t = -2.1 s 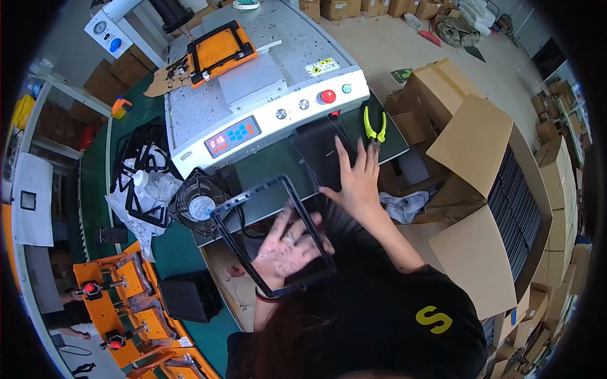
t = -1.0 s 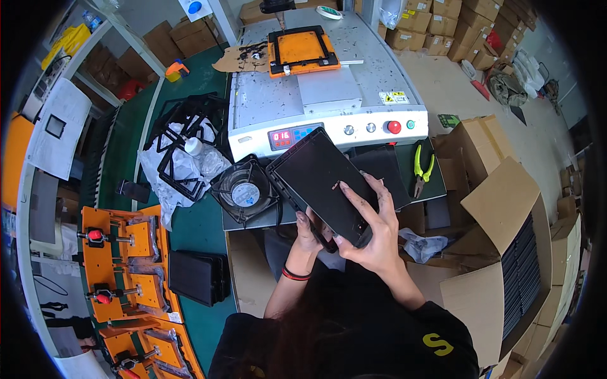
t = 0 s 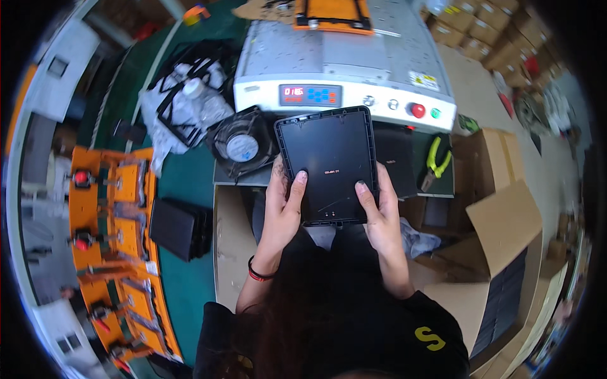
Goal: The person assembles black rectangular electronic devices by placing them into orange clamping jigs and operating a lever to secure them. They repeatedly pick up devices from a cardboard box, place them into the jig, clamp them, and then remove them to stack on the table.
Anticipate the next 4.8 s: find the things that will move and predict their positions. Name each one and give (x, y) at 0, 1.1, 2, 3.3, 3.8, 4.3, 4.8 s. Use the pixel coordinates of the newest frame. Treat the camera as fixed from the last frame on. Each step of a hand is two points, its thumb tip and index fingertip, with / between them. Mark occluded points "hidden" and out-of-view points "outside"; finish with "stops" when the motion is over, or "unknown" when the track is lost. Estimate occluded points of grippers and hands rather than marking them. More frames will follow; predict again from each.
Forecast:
black rectangular plastic frame: (327, 167) (171, 338) (166, 337) hidden hidden hidden hidden
flat black back panel: (327, 167) (171, 338) (166, 337) hidden hidden hidden hidden
assembled black tablet shell: hidden hidden hidden (173, 343) (206, 318) (207, 308) (165, 250)
red-handled toggle clamp lever: hidden (93, 343) (93, 343) (93, 343) (96, 355) (113, 361) (121, 376)
left hand: (304, 171)/(297, 145) (175, 367)/(169, 364) (131, 378)/(130, 374) (135, 348)/(132, 337) (90, 366)/(89, 348) (116, 335)/(109, 332) (121, 259)/(122, 239)
right hand: (359, 181)/(358, 160) (204, 345)/(194, 347) (171, 342)/(169, 341) (183, 347)/(187, 348) (231, 324)/(234, 327) (232, 311)/(234, 312) (203, 261)/(207, 260)

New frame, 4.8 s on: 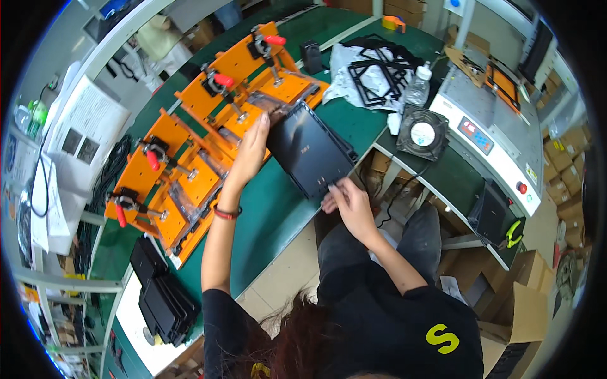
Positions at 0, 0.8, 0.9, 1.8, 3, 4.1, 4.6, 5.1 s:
assembled black tablet shell: (309, 152) (357, 121) (350, 118) (322, 146) hidden (313, 145) stops
black rectangular plastic frame: hidden hidden hidden hidden hidden (467, 193) (483, 216) (478, 239)
left hand: (264, 120)/(265, 113) (300, 86)/(332, 66) (291, 73)/(323, 52) (338, 135)/(332, 110) (454, 165)/(459, 160) (452, 194)/(453, 181) (459, 160)/(461, 157) (456, 162)/(460, 163)
right hand: (331, 188)/(331, 191) (402, 184)/(410, 173) (400, 180)/(410, 171) (386, 165)/(395, 138) unknown

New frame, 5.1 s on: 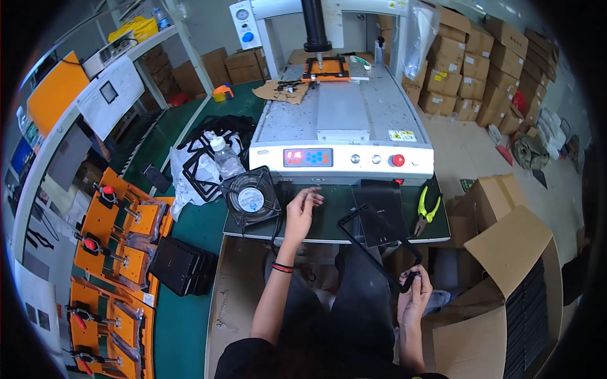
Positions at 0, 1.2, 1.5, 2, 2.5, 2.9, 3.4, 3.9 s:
black rectangular plastic frame: (379, 247) (407, 224) (403, 222) (406, 213) (409, 217) (423, 220) (409, 204) (378, 198)
left hand: (310, 194)/(318, 190) (314, 195)/(321, 191) (316, 195)/(322, 191) (186, 242)/(181, 234) (213, 223)/(208, 215) (324, 190)/(325, 189) (323, 204)/(319, 199) (309, 264)/(296, 239)
right hand: (417, 277)/(412, 266) (411, 271)/(409, 258) (411, 270)/(407, 258) (414, 259)/(411, 248) (421, 260)/(421, 249) (433, 264)/(433, 254) (417, 252)/(415, 242) (397, 245)/(395, 237)

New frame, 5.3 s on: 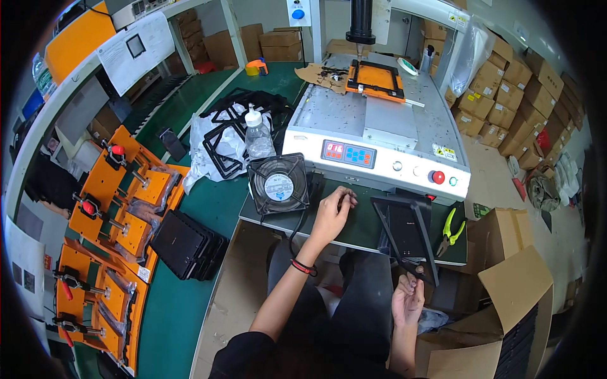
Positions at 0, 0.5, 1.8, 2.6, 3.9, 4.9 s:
black rectangular plastic frame: (377, 79) (377, 79) (373, 88) (186, 188) (350, 258) (334, 213)
flat black back panel: (410, 227) (410, 227) (410, 227) (410, 227) (410, 227) (419, 220)
black rectangular plastic frame: (405, 239) (411, 241) (453, 221) (377, 99) (376, 84) (376, 84)
left hand: (348, 196)/(351, 197) (349, 196)/(351, 198) (397, 98)/(351, 66) (164, 235)/(185, 166) (327, 287)/(355, 270) (325, 236)/(346, 199)
right hand: (421, 281)/(420, 270) (426, 283)/(424, 273) (477, 261)/(475, 252) (373, 116)/(378, 113) (431, 248)/(347, 184) (403, 263)/(431, 221)

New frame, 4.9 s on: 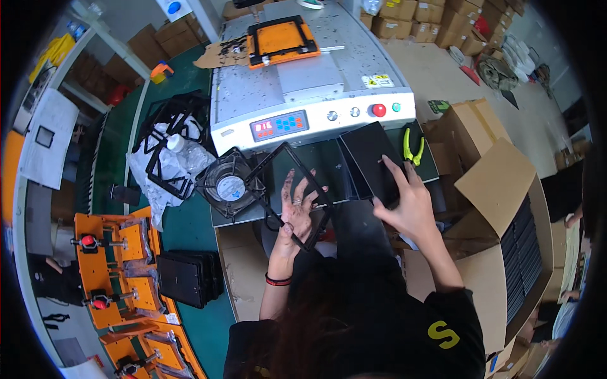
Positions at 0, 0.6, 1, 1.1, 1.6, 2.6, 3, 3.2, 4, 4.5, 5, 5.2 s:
black rectangular plastic frame: (288, 196) (295, 198) (302, 207) (304, 209) (269, 223) (141, 256) (152, 219) (169, 219) (148, 243) hidden hidden hidden
flat black back panel: (374, 163) (301, 193) (300, 199) (305, 210) (274, 221) (152, 248) (164, 210) (183, 212) (154, 240) hidden hidden hidden
assembled black tablet shell: hidden hidden hidden hidden hidden hidden hidden hidden hidden (152, 238) (152, 223) (152, 223)
red-handled toggle clamp lever: (87, 242) (87, 242) (87, 242) (87, 242) (87, 242) (87, 242) (86, 241) (80, 242) (61, 245) (61, 245) (61, 245) (60, 250)
left hand: (289, 224)/(295, 169) (286, 238)/(309, 195) unknown
right hand: (374, 208)/(386, 159) (324, 246)/(320, 194) (324, 233)/(329, 186) (349, 214)/(364, 173) (310, 221)/(302, 215) (183, 263)/(164, 255) (177, 222)/(169, 213) (188, 221)/(182, 215) (144, 243)/(145, 243) (146, 232)/(150, 235) (158, 219)/(164, 219) (158, 218)/(164, 217)

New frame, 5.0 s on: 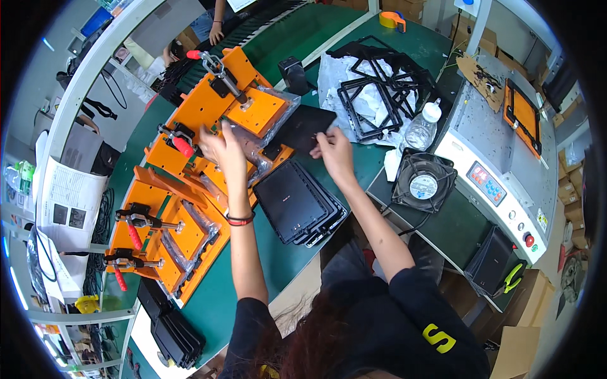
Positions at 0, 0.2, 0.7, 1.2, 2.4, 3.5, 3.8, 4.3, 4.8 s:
assembled black tablet shell: (290, 199) (290, 199) (290, 199) (290, 199) (296, 194) (240, 250) (204, 305) (198, 323) (194, 324)
assembled black tablet shell: (305, 129) (319, 133) (330, 135) (250, 263) (252, 272) stops
stack of black tablet shells: (299, 203) (299, 203) (299, 203) (299, 203) (302, 199) (248, 254) (211, 307) (203, 325) (199, 325)
red-handled toggle clamp lever: (194, 55) (178, 61) (226, 72) (237, 76) stops
left hand: (223, 118)/(209, 119) (183, 57)/(183, 63) (262, 66)/(257, 53) (198, 247)/(211, 229) (269, 203)/(268, 188) (215, 264)/(222, 246) (188, 318)/(191, 305) (179, 339)/(183, 328) (212, 359)/(200, 358)
right hand: (318, 132)/(322, 138) (335, 137)/(340, 142) (359, 143)/(362, 147) (275, 284)/(280, 280) (316, 182)/(304, 166) (256, 234)/(243, 214) (216, 291)/(205, 273) (207, 313)/(200, 295) (206, 313)/(198, 295)

